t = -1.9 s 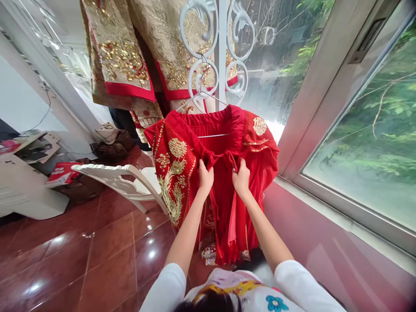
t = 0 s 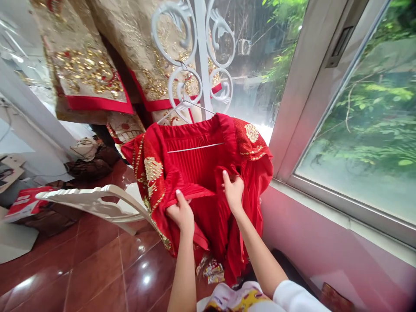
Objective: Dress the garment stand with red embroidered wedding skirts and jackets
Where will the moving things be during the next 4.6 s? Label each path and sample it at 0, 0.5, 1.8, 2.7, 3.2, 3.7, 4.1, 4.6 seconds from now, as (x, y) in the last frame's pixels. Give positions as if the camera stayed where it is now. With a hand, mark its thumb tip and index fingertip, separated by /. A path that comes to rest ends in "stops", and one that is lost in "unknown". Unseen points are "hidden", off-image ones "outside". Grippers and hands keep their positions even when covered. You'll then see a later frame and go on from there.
red embroidered pleated skirt: (205, 191) (206, 182) (205, 192) (205, 191) (204, 189) (204, 193) (204, 193) (206, 187)
left hand: (182, 190)/(186, 192) (222, 189)/(221, 193) (226, 221)/(220, 217) (222, 216)/(223, 221) (220, 198)/(224, 201) unknown
right hand: (224, 172)/(223, 176) (217, 183)/(225, 198) (223, 215)/(233, 219) (219, 183)/(220, 188) (216, 191)/(213, 196) (215, 181)/(216, 187) (222, 180)/(218, 190) (223, 183)/(222, 187)

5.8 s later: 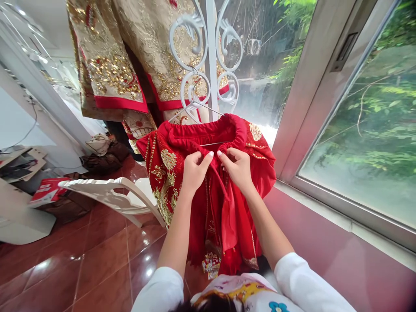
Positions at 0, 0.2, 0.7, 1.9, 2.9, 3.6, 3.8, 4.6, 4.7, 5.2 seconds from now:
red embroidered pleated skirt: (211, 191) (212, 190) (213, 191) (210, 183) (204, 179) (204, 179) (203, 179) (205, 177) (203, 176) (204, 172)
left hand: (212, 152)/(208, 163) (216, 172)/(214, 163) (218, 177)/(210, 159) (212, 168)/(212, 172) (216, 182)/(213, 168) (219, 189)/(219, 192) (217, 185)/(219, 184) (215, 182)/(214, 182) (215, 183)/(213, 180) (214, 176)/(216, 172)
right hand: (218, 151)/(227, 164) (219, 156)/(227, 168) (212, 157)/(223, 170) (222, 172)/(222, 172) (222, 177)/(225, 179) (219, 181)/(217, 184) (219, 182)/(216, 187) (214, 165)/(221, 176) (214, 164)/(222, 175) (220, 164)/(227, 176)

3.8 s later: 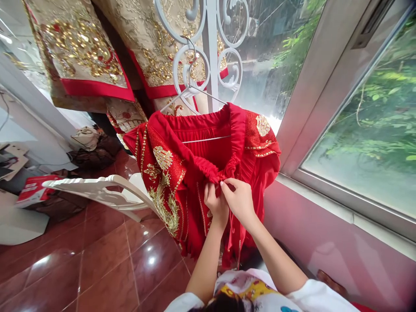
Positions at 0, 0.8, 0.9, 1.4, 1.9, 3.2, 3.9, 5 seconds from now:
red embroidered pleated skirt: (205, 178) (207, 176) (205, 175) (206, 172) (206, 168) (205, 171) (208, 177) (210, 178)
left hand: (220, 185)/(222, 183) (217, 181)/(217, 181) (218, 182)/(216, 178) (217, 175)/(218, 170) (221, 177)/(221, 171) (219, 184)/(218, 178) (223, 207)/(231, 213) (203, 192)/(198, 192)
right hand: (223, 182)/(219, 186) (218, 164)/(226, 176) (217, 162)/(226, 174) (225, 162)/(233, 175) (228, 175)/(223, 175) (224, 173)/(226, 182) (217, 197)/(218, 202) (220, 196)/(220, 199)

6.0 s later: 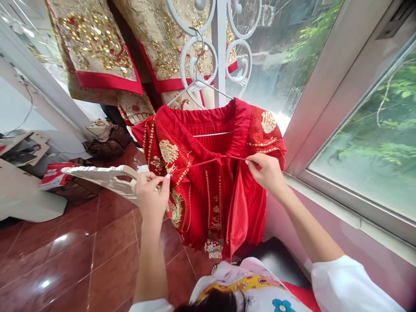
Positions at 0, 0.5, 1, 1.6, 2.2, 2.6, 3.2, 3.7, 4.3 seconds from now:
red embroidered pleated skirt: (211, 178) (217, 179) (216, 183) (215, 182) (214, 185) (214, 187) (216, 189) stops
left hand: (166, 176)/(165, 181) (222, 165)/(218, 161) (220, 158)/(217, 157) (193, 144)/(188, 145) (186, 146)/(190, 145) (215, 138)/(212, 137) (219, 146)/(220, 148) (204, 148)/(205, 152) (207, 146)/(205, 150)
right hand: (251, 162)/(247, 165) (237, 161)/(242, 163) (235, 153)/(240, 161) (247, 147)/(253, 157) (237, 140)/(236, 148) (229, 146)/(220, 142) (225, 142)/(217, 141) (237, 142)/(237, 144) (232, 149)/(235, 151)

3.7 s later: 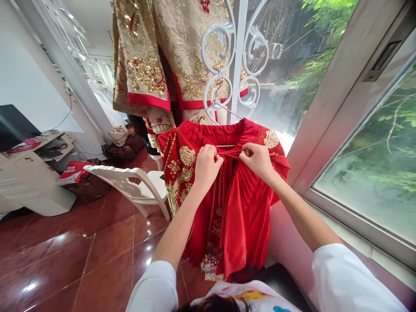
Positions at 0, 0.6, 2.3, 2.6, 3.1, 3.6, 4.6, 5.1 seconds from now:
left hand: (216, 157)/(216, 159) (218, 155)/(216, 158) (184, 137)/(179, 125) (178, 131)/(180, 131) (168, 134)/(167, 140) (143, 144)/(146, 147) (181, 127)/(176, 137) (187, 123)/(182, 135)
right hand: (244, 154)/(244, 156) (239, 159)/(241, 161) (276, 135)/(271, 114) (256, 127)/(253, 129) (260, 125)/(259, 133) (259, 124)/(257, 131) (252, 116)/(253, 124) (252, 114)/(251, 122)

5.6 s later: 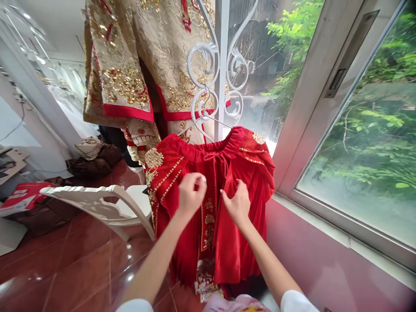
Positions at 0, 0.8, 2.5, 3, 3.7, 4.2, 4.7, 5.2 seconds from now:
red embroidered pleated skirt: (211, 204) (210, 204) (223, 204) stops
left hand: (204, 176)/(204, 174) (231, 197)/(228, 194) outside outside outside outside (232, 277)/(229, 282) outside
right hand: (228, 188)/(235, 179) (228, 204)/(226, 198) unknown

